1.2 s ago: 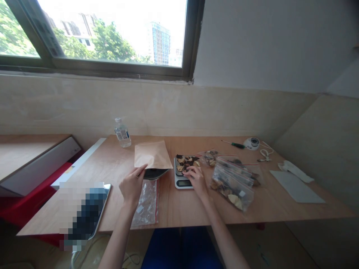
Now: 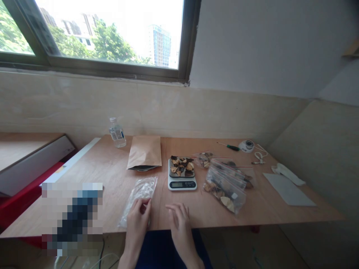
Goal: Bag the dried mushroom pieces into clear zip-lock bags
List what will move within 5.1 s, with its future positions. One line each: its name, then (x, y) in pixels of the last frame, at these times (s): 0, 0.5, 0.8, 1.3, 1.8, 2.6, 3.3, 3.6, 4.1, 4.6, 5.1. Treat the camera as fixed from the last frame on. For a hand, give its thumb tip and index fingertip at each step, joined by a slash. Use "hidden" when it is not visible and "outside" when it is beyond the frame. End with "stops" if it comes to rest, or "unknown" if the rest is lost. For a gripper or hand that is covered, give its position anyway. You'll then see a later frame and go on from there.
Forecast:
clear zip-lock bag with red seal: (138, 200) (166, 201) (165, 188) (164, 184) (165, 185) (161, 183) (165, 179) (168, 177) (163, 180) stops
handful of dried mushroom pieces: hidden hidden (189, 170) (188, 169) (172, 169) hidden hidden hidden hidden hidden hidden
handful of dried mushroom pieces: hidden hidden hidden hidden hidden (181, 163) (188, 164) (180, 159) (168, 169) (162, 177) hidden
left hand: (153, 201)/(152, 203) (152, 202)/(150, 205) (155, 188)/(154, 194) (158, 182)/(156, 185) (160, 177)/(159, 180) (154, 179)/(153, 186) (159, 175)/(159, 181) (161, 172)/(161, 178) (156, 174)/(156, 179) (155, 174)/(156, 180) (153, 176)/(154, 181)
right hand: (171, 211)/(166, 208) (181, 197)/(180, 202) (188, 177)/(188, 168) (191, 170)/(187, 166) (169, 170)/(168, 172) (183, 162)/(181, 158) (189, 159)/(189, 158) (180, 158)/(179, 155) (168, 170)/(163, 166) (159, 163)/(158, 157) (183, 169)/(182, 166)

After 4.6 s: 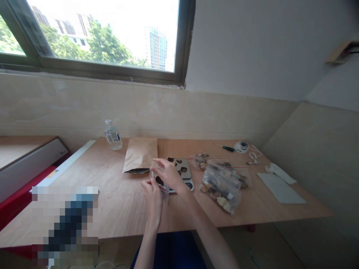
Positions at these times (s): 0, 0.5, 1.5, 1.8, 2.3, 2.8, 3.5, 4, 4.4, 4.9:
handful of dried mushroom pieces: (183, 170) (183, 171) (158, 175) hidden hidden hidden hidden hidden hidden hidden
handful of dried mushroom pieces: hidden hidden hidden hidden (171, 161) (171, 162) (170, 163) (170, 166) (178, 170) hidden
right hand: (156, 165)/(155, 160) (180, 171)/(179, 168) (158, 167)/(157, 162) (170, 160)/(168, 155) (176, 164)/(172, 163) (170, 164)/(167, 159) (169, 164)/(167, 162) (170, 166)/(166, 162) (178, 171)/(176, 168) (166, 173)/(166, 166)

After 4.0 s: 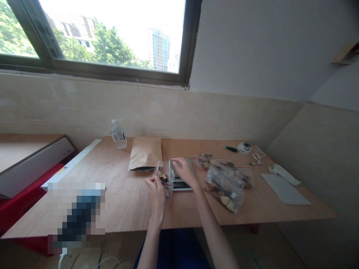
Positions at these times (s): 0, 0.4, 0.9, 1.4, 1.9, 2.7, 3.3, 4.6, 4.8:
clear zip-lock bag with red seal: (164, 180) (164, 180) (165, 180) (169, 187) (174, 189) (177, 191) stops
handful of dried mushroom pieces: (174, 164) (182, 169) hidden hidden hidden hidden hidden hidden hidden
left hand: (156, 176)/(156, 180) (157, 176)/(157, 181) (156, 177)/(156, 182) (154, 182)/(152, 178) (161, 180)/(162, 179) (163, 181)/(162, 181) (166, 183)/(165, 181) (165, 184)/(164, 183) (166, 184)/(164, 184)
right hand: (174, 164)/(170, 161) (181, 169)/(179, 167) (171, 171)/(170, 165) (179, 182)/(173, 181) (190, 180)/(186, 180) (196, 180)/(192, 179) (193, 181)/(190, 180) (171, 180)/(171, 181) (176, 181)/(174, 184)

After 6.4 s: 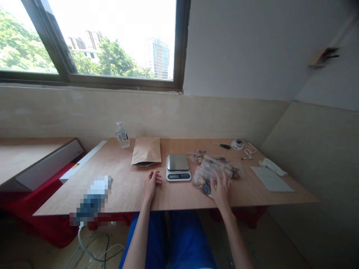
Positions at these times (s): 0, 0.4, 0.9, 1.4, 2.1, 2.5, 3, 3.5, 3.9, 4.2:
brown kraft paper pouch: (146, 151) (146, 151) (146, 151) (149, 148) (151, 158) stops
clear zip-lock bag with red seal: (210, 179) (211, 179) (210, 178) (211, 178) (212, 178) (212, 180) (164, 178) (155, 183) (155, 186) (171, 170)
left hand: (157, 171)/(159, 173) (153, 171)/(156, 174) (145, 172)/(132, 167) (141, 151)/(142, 149) (137, 134)/(131, 131) (155, 178)/(156, 177) (170, 179)/(174, 178) (161, 179)/(167, 184) (166, 182)/(168, 191) (161, 182)/(168, 183)
right hand: (214, 180)/(215, 171) (212, 182)/(212, 175) (212, 182)/(212, 175) (212, 182)/(212, 175) (213, 183)/(216, 174) (214, 181)/(213, 178) (170, 179)/(167, 178) (164, 182)/(162, 179) (171, 176)/(167, 178) (183, 158)/(182, 157)

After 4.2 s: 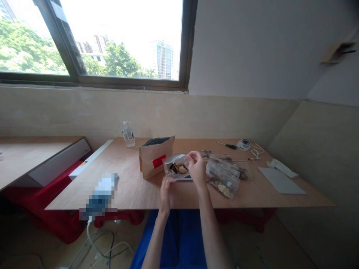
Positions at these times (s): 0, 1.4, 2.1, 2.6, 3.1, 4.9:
clear zip-lock bag with red seal: (178, 168) (163, 171) (160, 175) (164, 177) stops
handful of dried mushroom pieces: hidden hidden hidden (163, 168) (166, 126) hidden
left hand: (168, 180)/(175, 181) (155, 177)/(154, 172) unknown
right hand: (190, 156)/(189, 155) (163, 174)/(161, 175) (158, 176)/(155, 180) (164, 167)/(159, 167) (167, 124)/(164, 120) unknown

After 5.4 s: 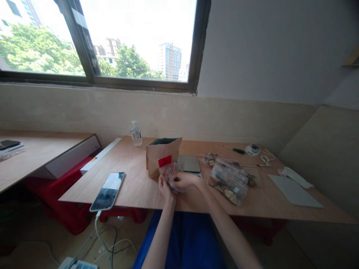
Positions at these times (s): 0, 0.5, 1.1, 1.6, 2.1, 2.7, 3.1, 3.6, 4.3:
handful of dried mushroom pieces: hidden hidden (179, 170) (177, 173) (180, 157) (169, 139) hidden hidden hidden

